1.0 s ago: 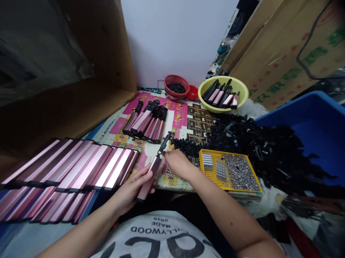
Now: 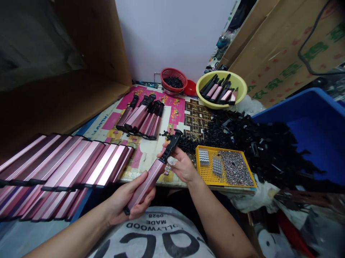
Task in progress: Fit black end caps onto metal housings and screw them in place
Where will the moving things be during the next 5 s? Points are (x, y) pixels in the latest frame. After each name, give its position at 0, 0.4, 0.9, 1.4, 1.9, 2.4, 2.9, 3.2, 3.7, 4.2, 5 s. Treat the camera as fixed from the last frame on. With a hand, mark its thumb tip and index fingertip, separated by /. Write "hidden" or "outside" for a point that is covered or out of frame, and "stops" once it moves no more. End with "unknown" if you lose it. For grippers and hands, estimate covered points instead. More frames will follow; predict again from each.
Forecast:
pink metal housing with black insert: (151, 177) (158, 177) (167, 188) (167, 200) (161, 203) (170, 192) (140, 188) (156, 189) (96, 154) hidden hidden
pink metal housing with black insert: (138, 115) (138, 115) (138, 115) (138, 115) (138, 115) (138, 115) (138, 115) (138, 115) (138, 115) (147, 115) (156, 172)
left hand: (148, 173)/(148, 201) (155, 190)/(160, 169) (165, 202)/(170, 180) (174, 193)/(180, 185) (177, 193)/(182, 192) (172, 193)/(174, 189) (141, 189)/(143, 186) (164, 192)/(161, 194) (112, 153)/(105, 142) (149, 117)/(143, 124) (160, 172)/(159, 166)
right hand: (167, 160)/(164, 147) (205, 135)/(189, 132) (183, 139)/(172, 150) (198, 143)/(185, 160) (192, 154)/(183, 171) (182, 151)/(170, 161) (171, 148)/(157, 156) (169, 153)/(154, 166) (177, 161)/(171, 159) (174, 163)/(168, 155) (167, 153)/(171, 147)

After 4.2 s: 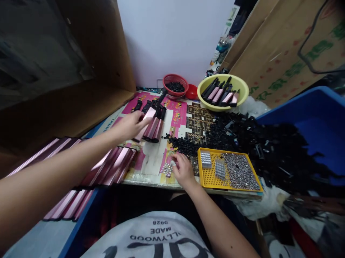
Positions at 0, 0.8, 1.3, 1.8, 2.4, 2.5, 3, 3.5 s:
pink metal housing with black insert: (149, 118) (158, 173) (162, 171) (168, 188) (108, 157) hidden hidden hidden
pink metal housing with black insert: hidden hidden hidden hidden hidden hidden (137, 118) (145, 156)
left hand: (151, 120)/(145, 127) (161, 172)/(160, 167) (164, 179)/(163, 170) (167, 195)/(175, 181) (123, 154)/(119, 143) (135, 136)/(131, 130) (143, 117)/(135, 119) (151, 148)/(152, 149)
right hand: (176, 164)/(169, 157) (168, 154)/(172, 148) (170, 162)/(169, 152) (184, 149)/(166, 155) (172, 165)/(167, 162) (171, 169)/(167, 164) (175, 163)/(168, 161) (174, 165)/(168, 162)

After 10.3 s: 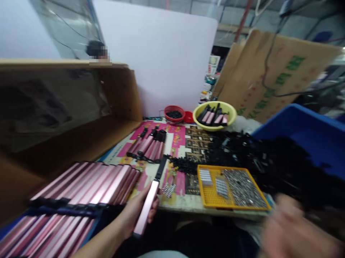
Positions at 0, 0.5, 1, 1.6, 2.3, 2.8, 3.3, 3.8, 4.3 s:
pink metal housing with black insert: (149, 201) (150, 206) (162, 194) (160, 192) (160, 201) (153, 214) (163, 238) (56, 181) hidden
left hand: (154, 183)/(161, 193) (154, 188)/(162, 195) (177, 203)/(173, 189) (175, 202)/(171, 189) (163, 206)/(164, 195) (147, 230)/(154, 203) (162, 249)/(173, 223) (71, 185)/(68, 177) (124, 142)/(120, 139)

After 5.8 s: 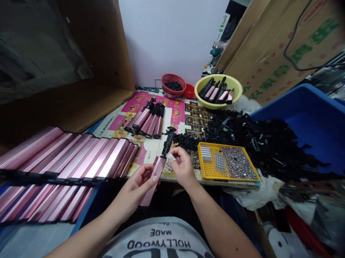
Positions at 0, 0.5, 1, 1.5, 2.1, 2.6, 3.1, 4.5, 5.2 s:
pink metal housing with black insert: (156, 174) (163, 179) (160, 184) (180, 199) (51, 146) stops
pink metal housing with black insert: (142, 118) (142, 118) (142, 118) (142, 118) (142, 118) (146, 139) (152, 169) (168, 186) (73, 148)
left hand: (158, 177)/(159, 168) (162, 186)/(162, 172) (158, 186)/(163, 172) (176, 208)/(185, 186) (60, 140)/(43, 141) unknown
right hand: (169, 156)/(169, 156) (177, 159)/(178, 157) (184, 161)/(181, 154) (186, 154)/(172, 165) (182, 159)/(177, 160) (184, 157)/(179, 157) (179, 160)/(176, 160) (214, 139)/(194, 141) (180, 158)/(177, 158)

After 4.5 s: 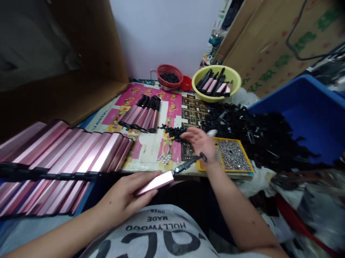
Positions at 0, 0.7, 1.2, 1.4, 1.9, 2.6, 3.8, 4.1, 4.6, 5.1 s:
pink metal housing with black insert: (161, 180) (58, 144) hidden hidden hidden hidden hidden hidden hidden hidden
pink metal housing with black insert: hidden hidden (131, 112) (129, 103) (149, 170) (154, 166) (94, 147) hidden hidden hidden
pink metal housing with black insert: hidden hidden hidden hidden (133, 117) (133, 117) (133, 117) (133, 117) (136, 106) (141, 164)
left hand: (155, 191)/(162, 171) (80, 145)/(60, 146) (140, 118)/(131, 118) (139, 111)/(132, 114) (149, 171)/(153, 166) (155, 176)/(155, 165) (101, 158)/(96, 153) (115, 125)/(109, 120) (147, 112)/(138, 113) (140, 159)/(148, 162)
right hand: (208, 133)/(188, 135) (174, 152)/(171, 153) (172, 157)/(169, 155) (172, 156)/(168, 152) (163, 158)/(162, 156) (166, 150)/(167, 144) (175, 144)/(167, 147) (171, 155)/(166, 154) (174, 151)/(169, 149) (161, 160)/(161, 156)

